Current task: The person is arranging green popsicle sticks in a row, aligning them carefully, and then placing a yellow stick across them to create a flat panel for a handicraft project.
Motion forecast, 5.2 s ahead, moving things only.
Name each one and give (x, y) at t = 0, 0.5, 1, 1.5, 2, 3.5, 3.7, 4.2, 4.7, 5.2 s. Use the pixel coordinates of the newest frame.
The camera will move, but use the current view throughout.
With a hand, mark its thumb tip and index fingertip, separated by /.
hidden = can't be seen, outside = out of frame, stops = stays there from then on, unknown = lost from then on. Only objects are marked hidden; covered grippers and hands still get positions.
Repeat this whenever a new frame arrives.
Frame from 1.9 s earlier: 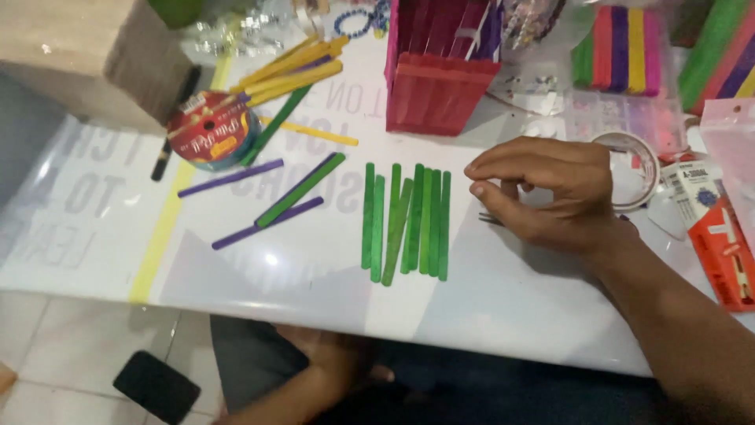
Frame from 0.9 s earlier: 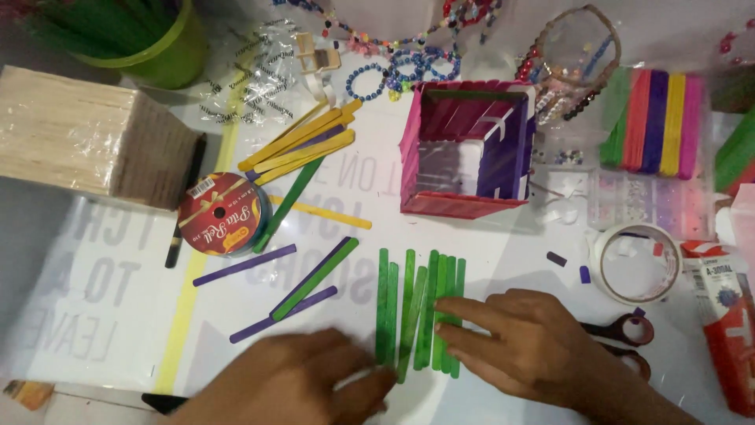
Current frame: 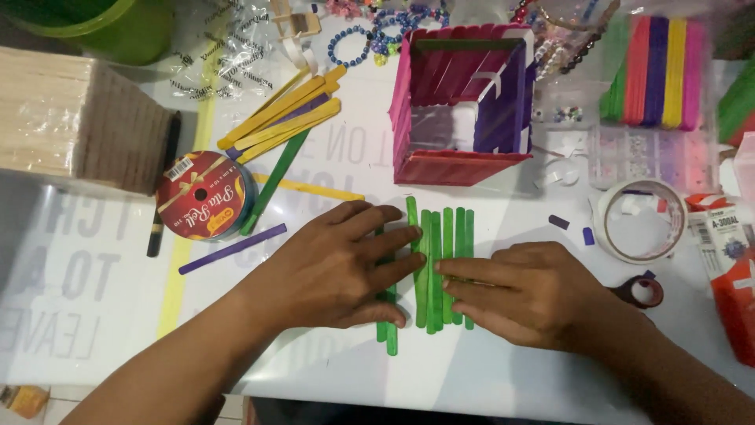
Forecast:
green popsicle stick: (415, 248) (414, 250) (412, 254) (400, 251) (410, 269) (410, 271) (412, 271) (409, 269) (408, 264) (409, 260)
green popsicle stick: (431, 275) (437, 272) (438, 270) (445, 269) (446, 269) (434, 271) (432, 270) (433, 264) stops
green popsicle stick: (438, 272) (443, 264) (447, 263) (453, 261) (453, 264) (451, 260) (460, 266) (451, 264) (445, 266) (445, 266)
green popsicle stick: (447, 266) (452, 259) (457, 258) (462, 256) (462, 256) (462, 258) (466, 258) (461, 255) (454, 256) (454, 256)
green popsicle stick: (459, 266) (461, 260) (470, 259) (470, 259) (470, 259) (476, 259) (479, 260) (485, 259) (482, 260) (470, 256)
green popsicle stick: (470, 269) (471, 265) (478, 262) (478, 262) (478, 262) (485, 263) (487, 263) (493, 263) (493, 267) (480, 265)
left hand: (412, 325)/(416, 257) (404, 321)/(413, 258) (400, 321)/(408, 260) (404, 318)/(399, 263) (406, 330)/(411, 275) (409, 356)/(425, 291) (401, 353)/(424, 291) (412, 346)/(426, 287) (419, 319)/(421, 249) (421, 293)/(406, 238)
right hand: (456, 304)/(449, 286) (445, 319)/(437, 291) (438, 330)/(434, 297) (443, 337)/(432, 296) (446, 337)/(445, 287) (459, 311)/(459, 272) (471, 310)/(465, 271) (450, 313)/(456, 271) (474, 279)/(474, 245) (481, 273)/(474, 236)

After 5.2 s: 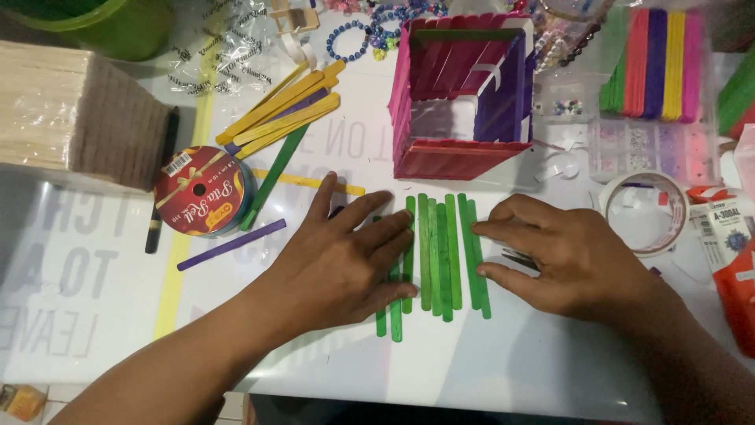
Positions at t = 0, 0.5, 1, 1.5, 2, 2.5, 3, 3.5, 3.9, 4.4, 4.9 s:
green popsicle stick: (380, 276) (380, 276) (380, 276) (380, 276) (380, 276) (381, 276) (386, 257) (387, 264) stops
green popsicle stick: (395, 284) (401, 281) (401, 280) (397, 268) (403, 264) stops
left hand: (420, 288)/(405, 233) (423, 288)/(412, 235) (413, 293)/(398, 224) (408, 277)/(389, 222) (412, 272)/(399, 217) (384, 292)/(363, 216) (395, 283)/(375, 222) (392, 289)/(385, 229) (397, 288)/(386, 228) (399, 286)/(399, 236) (397, 287)/(401, 237)
right hand: (480, 268)/(473, 230) (474, 269)/(469, 232) (481, 267)/(474, 228) (485, 262)/(478, 219) (482, 262)/(476, 220) (488, 257)/(485, 217) (454, 283)/(454, 254) (422, 310)/(417, 270) (410, 321)/(404, 281) (416, 312)/(406, 276) (428, 300)/(414, 280)

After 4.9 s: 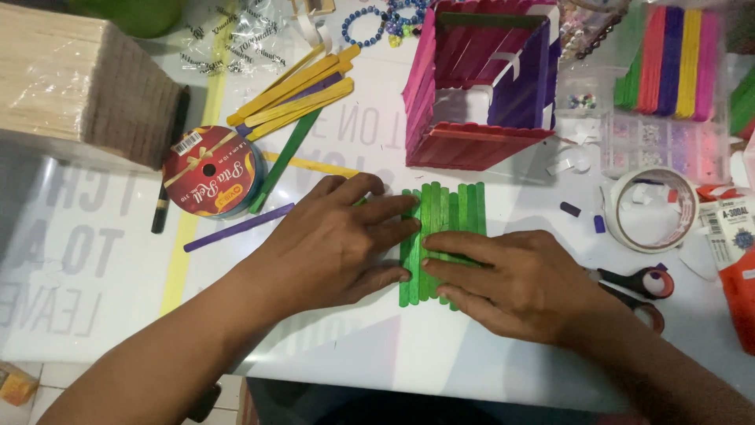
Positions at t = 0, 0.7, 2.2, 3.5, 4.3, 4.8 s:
left hand: (410, 273)/(414, 224) (416, 274)/(418, 222) (410, 277)/(431, 236) (414, 277)/(441, 243) (428, 290)/(459, 252) (429, 294)/(461, 253)
right hand: (442, 286)/(428, 266) (443, 294)/(430, 276) (458, 280)/(453, 254) (478, 262)/(471, 239) (481, 267)/(470, 243) (493, 259)/(486, 228)

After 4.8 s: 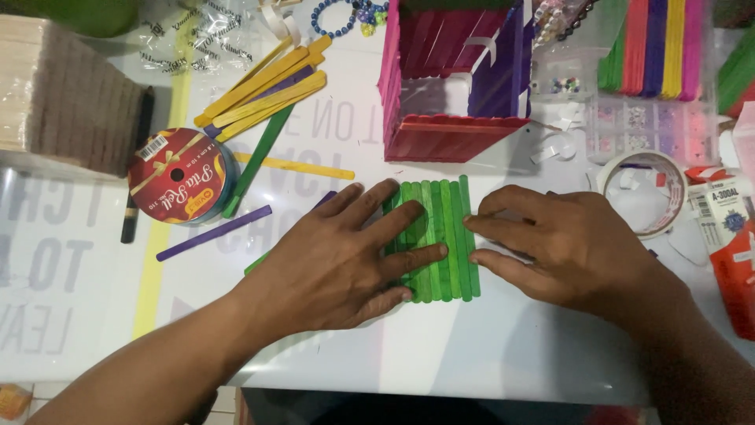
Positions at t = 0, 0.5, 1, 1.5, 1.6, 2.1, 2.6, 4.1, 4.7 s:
left hand: (411, 295)/(442, 250) (414, 300)/(441, 250) (414, 298)/(443, 235) (410, 278)/(407, 209) (397, 264)/(384, 204) (389, 263)/(375, 208) (391, 261)/(378, 209) (371, 199)/(352, 180) (369, 202)/(349, 187)
right hand: (475, 255)/(468, 223) (476, 262)/(471, 235) (495, 254)/(500, 220) (503, 249)/(509, 219) (506, 244)/(509, 219) (491, 247)/(484, 219) (488, 247)/(482, 220) (498, 271)/(497, 190) (486, 299)/(495, 227)

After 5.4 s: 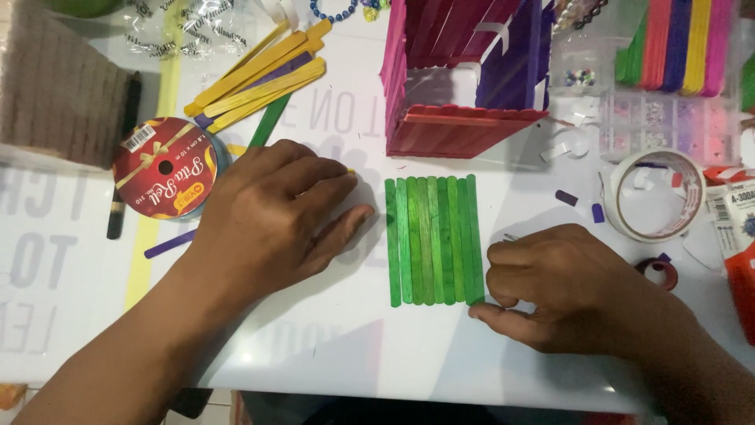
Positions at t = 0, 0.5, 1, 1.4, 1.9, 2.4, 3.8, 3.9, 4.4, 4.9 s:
yellow popsicle stick: (295, 162) (295, 162) (295, 162) (295, 162) (306, 173) (436, 237) (443, 247) (442, 246) (444, 246) (444, 257)
dark green popsicle stick: (268, 123) (268, 123) (268, 123) (268, 123) (276, 107) (359, 160) (305, 149) stops
left hand: (370, 205)/(345, 191) (373, 209)/(348, 191) (291, 136)/(290, 124) (208, 95)/(227, 78) (310, 169)/(294, 167) (383, 223)/(382, 217) (430, 317)/(416, 255) (426, 305)/(409, 248) (418, 297)/(401, 255) (387, 259)/(358, 241)
right hand: (475, 309)/(526, 306) (472, 305)/(528, 303) (552, 254)/(591, 273) (674, 140)/(703, 179) (621, 162)/(646, 175) (457, 274)/(455, 243) (511, 256)/(501, 240) (509, 252)/(500, 236) (512, 249)/(498, 241) (517, 262)/(505, 249)

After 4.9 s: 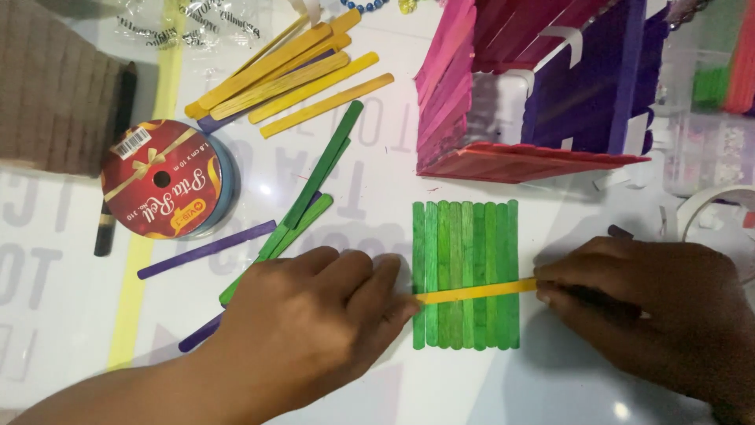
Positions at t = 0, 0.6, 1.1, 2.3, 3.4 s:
yellow popsicle stick: (475, 292) (465, 288) (464, 277) stops
left hand: (415, 299)/(381, 275) (397, 298)/(377, 298) (391, 284)/(388, 272) (371, 294)/(392, 265) (386, 284)/(396, 267)

